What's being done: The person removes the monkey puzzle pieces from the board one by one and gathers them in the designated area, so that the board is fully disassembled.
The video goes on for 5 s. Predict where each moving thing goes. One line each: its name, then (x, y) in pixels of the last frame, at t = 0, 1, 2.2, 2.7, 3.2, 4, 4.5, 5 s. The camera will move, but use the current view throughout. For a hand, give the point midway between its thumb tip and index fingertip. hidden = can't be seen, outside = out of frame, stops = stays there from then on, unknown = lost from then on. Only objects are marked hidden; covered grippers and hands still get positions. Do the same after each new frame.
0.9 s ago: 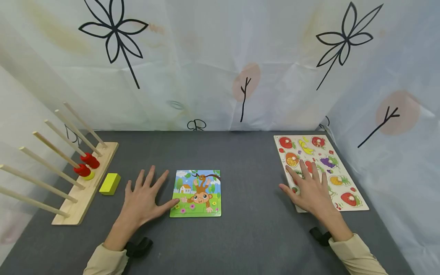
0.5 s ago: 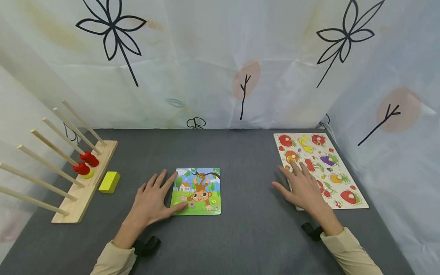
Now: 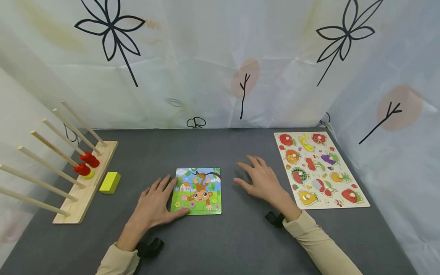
right hand: (235, 172) (181, 181) stops

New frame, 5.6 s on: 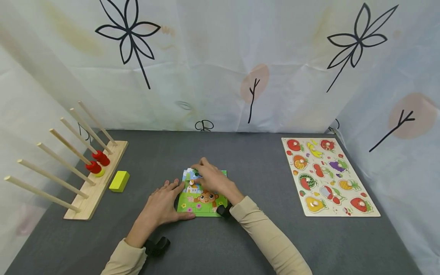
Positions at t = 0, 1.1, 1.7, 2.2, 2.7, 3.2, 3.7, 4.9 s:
sky and green leaves corner puzzle piece: (193, 173) (227, 161) (233, 164) stops
right hand: (190, 175) (224, 162) (231, 164) (230, 166) (230, 167) (225, 163) (206, 165) (192, 183)

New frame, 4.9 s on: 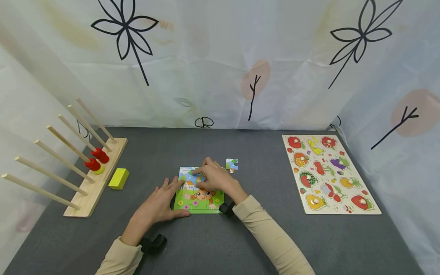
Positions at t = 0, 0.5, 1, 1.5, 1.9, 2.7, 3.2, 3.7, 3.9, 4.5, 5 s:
blue puzzle piece with monkey tail: (199, 176) (199, 176) (199, 177) (199, 175) (199, 175) (200, 176) (199, 177) (203, 175) (207, 174) (229, 167) (246, 163)
right hand: (192, 181) (192, 179) (192, 178) (193, 177) (193, 176) (194, 177) (195, 177) (200, 175) (205, 173) (229, 167) (244, 164)

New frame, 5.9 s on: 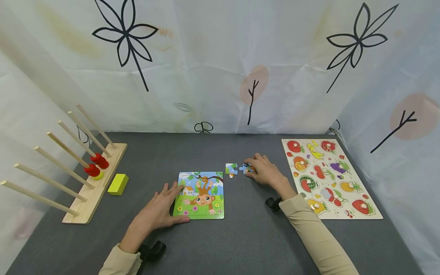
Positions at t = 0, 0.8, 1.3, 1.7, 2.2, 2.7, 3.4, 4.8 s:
right hand: (244, 169) (240, 169) (223, 175) (210, 183) (207, 189) (207, 188) (206, 187) (205, 183)

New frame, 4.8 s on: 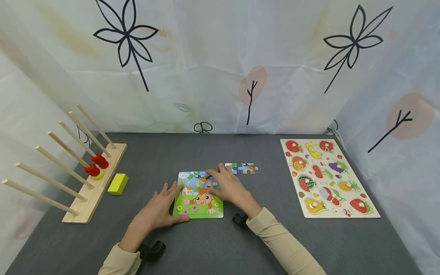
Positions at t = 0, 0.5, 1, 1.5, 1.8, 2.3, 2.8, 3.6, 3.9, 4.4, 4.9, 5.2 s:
blue corner puzzle piece with brown branch: (211, 181) (211, 181) (211, 181) (210, 180) (210, 180) (220, 176) (248, 164) (266, 168) stops
right hand: (205, 182) (205, 183) (210, 181) (210, 180) (210, 177) (220, 173) (247, 165) (262, 167) (262, 167) (250, 164) (219, 174) (199, 185)

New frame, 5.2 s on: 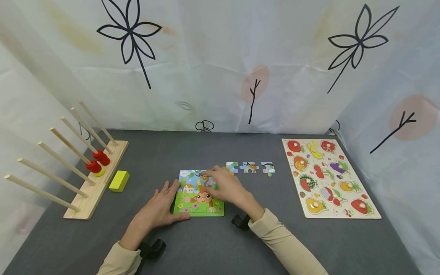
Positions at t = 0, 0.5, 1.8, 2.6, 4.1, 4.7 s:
green puzzle piece with little house: (186, 192) (186, 192) (186, 191) (188, 191) (189, 191) (208, 187)
right hand: (201, 183) (183, 199) (182, 194) (181, 194) (184, 193) (203, 189)

